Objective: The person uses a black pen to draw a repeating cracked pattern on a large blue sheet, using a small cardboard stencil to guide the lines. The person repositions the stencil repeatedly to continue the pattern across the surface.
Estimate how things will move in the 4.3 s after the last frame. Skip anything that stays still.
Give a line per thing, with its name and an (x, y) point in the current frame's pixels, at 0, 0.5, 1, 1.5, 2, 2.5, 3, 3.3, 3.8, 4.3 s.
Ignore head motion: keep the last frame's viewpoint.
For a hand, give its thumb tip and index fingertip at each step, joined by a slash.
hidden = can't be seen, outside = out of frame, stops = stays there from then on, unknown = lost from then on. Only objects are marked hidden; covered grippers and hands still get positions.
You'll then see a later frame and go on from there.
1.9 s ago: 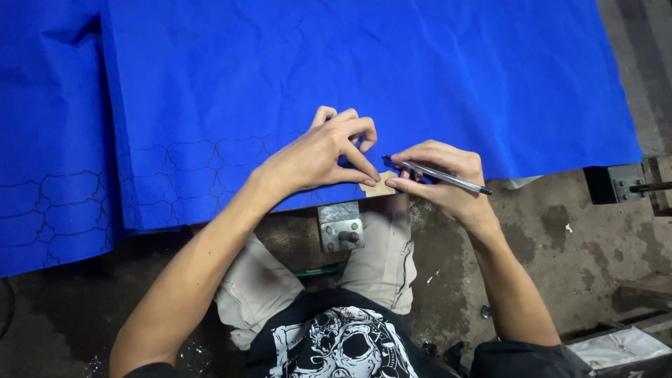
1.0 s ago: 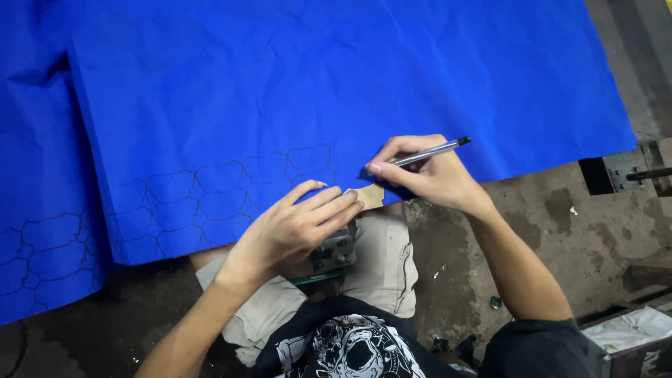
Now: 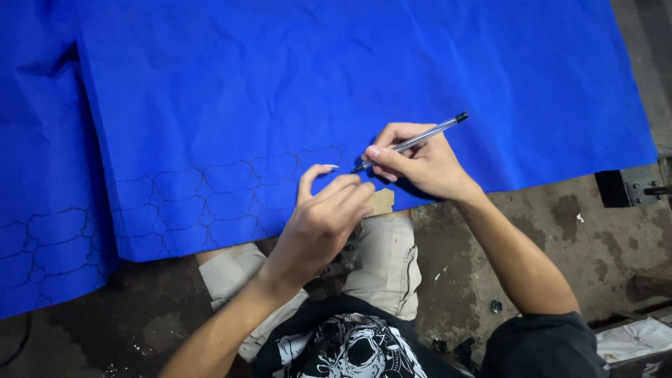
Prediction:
black ballpoint pen: (411, 142) (391, 156) (387, 154) (388, 152) (387, 152) (389, 150) (392, 148) (391, 148) (392, 148) (433, 184)
left hand: (374, 208)/(377, 192) (370, 206)/(337, 172) (370, 206)/(342, 174) (368, 204)/(342, 176) (369, 204)/(341, 177) (370, 204)/(342, 177) (369, 203)/(343, 177) (370, 202)/(344, 176) (369, 204)/(344, 176) (369, 202)/(357, 188)
right hand: (366, 149)/(371, 163) (351, 179)/(363, 186) (347, 178)/(361, 188) (349, 179)/(360, 186) (347, 180)/(358, 185) (349, 179)/(360, 184) (351, 174)/(365, 183) (351, 175)/(365, 182) (353, 170)/(372, 180) (391, 194)/(385, 189)

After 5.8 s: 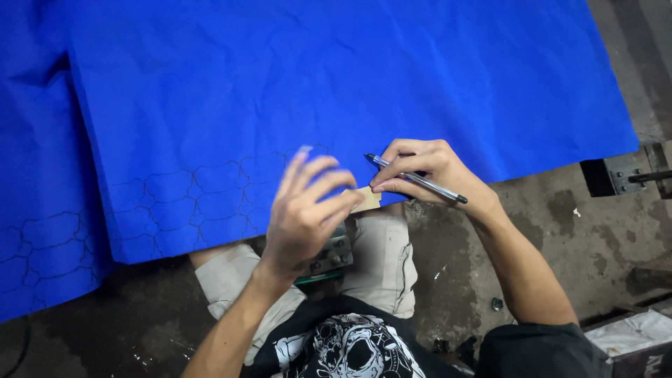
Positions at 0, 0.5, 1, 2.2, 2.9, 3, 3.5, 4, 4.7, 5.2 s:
black ballpoint pen: (416, 178) (422, 159) (400, 172) (385, 149) (380, 155) (379, 155) (379, 157) (385, 156) (388, 159) (401, 154)
left hand: (361, 201)/(361, 198) (346, 219)/(362, 204) (348, 224)/(353, 213) (349, 270)/(358, 219) stops
right hand: (373, 187)/(371, 186) (379, 157)/(358, 147) (352, 187)/(348, 172) (338, 186)/(352, 186) (333, 186)/(357, 191) (332, 187)/(354, 192) (334, 189)/(352, 195) (338, 183)/(361, 189) (341, 182)/(372, 191) (356, 176)/(387, 188)

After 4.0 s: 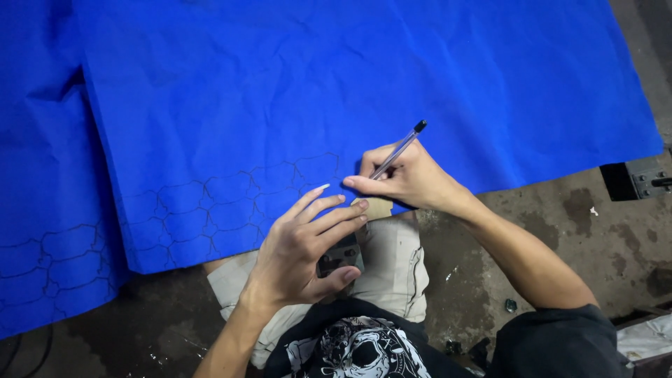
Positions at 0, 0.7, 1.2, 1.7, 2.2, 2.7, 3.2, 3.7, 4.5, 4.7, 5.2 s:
black ballpoint pen: (394, 155) (396, 159) (410, 154) (397, 163) (399, 159) (407, 154) (418, 154) (421, 156) (416, 157) (457, 125) (450, 157)
small cardboard stencil: (372, 209) (372, 209) (373, 208) (374, 210) (373, 209) (374, 208) (376, 205) (377, 204) (378, 203) (375, 205) (336, 185)
left hand: (362, 270)/(368, 220) (361, 270)/(368, 218) (362, 269)/(367, 218) (362, 268)/(367, 220) (362, 269)/(368, 220) (362, 268)/(368, 221) (362, 267)/(366, 219) (361, 266)/(368, 217) (360, 267)/(367, 217) (358, 266)/(362, 214) (331, 197)/(330, 197)
right hand: (346, 184)/(370, 190) (349, 183)/(381, 191) (364, 176)/(396, 188) (353, 185)/(383, 192) (354, 181)/(388, 191) (362, 178)/(397, 185) (374, 170)/(405, 183) (372, 175)/(399, 185) (377, 168)/(410, 182) (403, 133)/(413, 158) (387, 169)/(400, 173)

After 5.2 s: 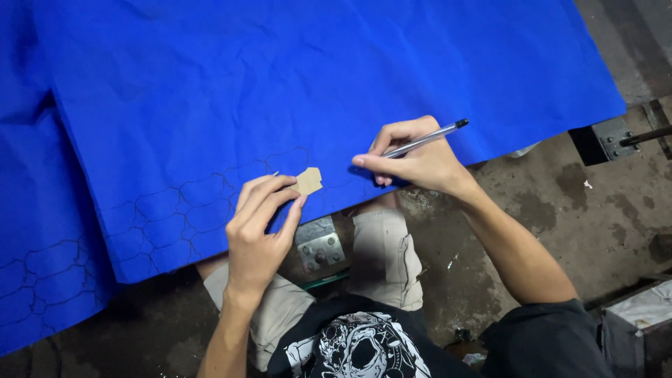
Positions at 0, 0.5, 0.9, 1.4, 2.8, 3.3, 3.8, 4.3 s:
black ballpoint pen: (413, 145) (398, 132) (398, 136) (397, 146) (395, 140) (394, 139) (393, 141) (428, 136)
right hand: (354, 163)/(367, 166) (350, 144)/(377, 166) (352, 153)/(379, 166) (349, 160)/(376, 173) (351, 162)/(383, 171) (351, 160)/(385, 171) (351, 160)/(385, 170) (371, 143)/(396, 165)

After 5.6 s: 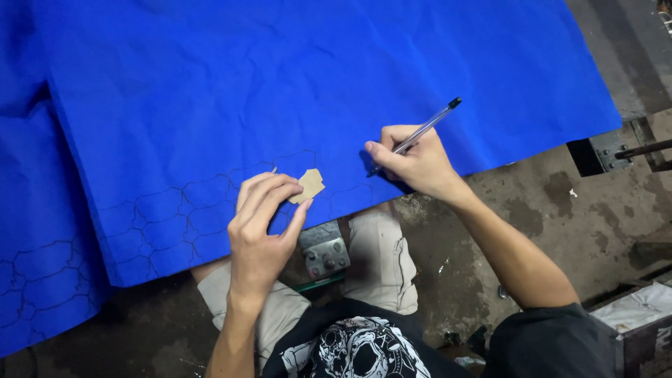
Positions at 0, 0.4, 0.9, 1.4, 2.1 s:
black ballpoint pen: (414, 138) (409, 147) (404, 151) stops
right hand: (367, 147)/(384, 166) (358, 155)/(382, 172) (355, 159)/(384, 176) stops

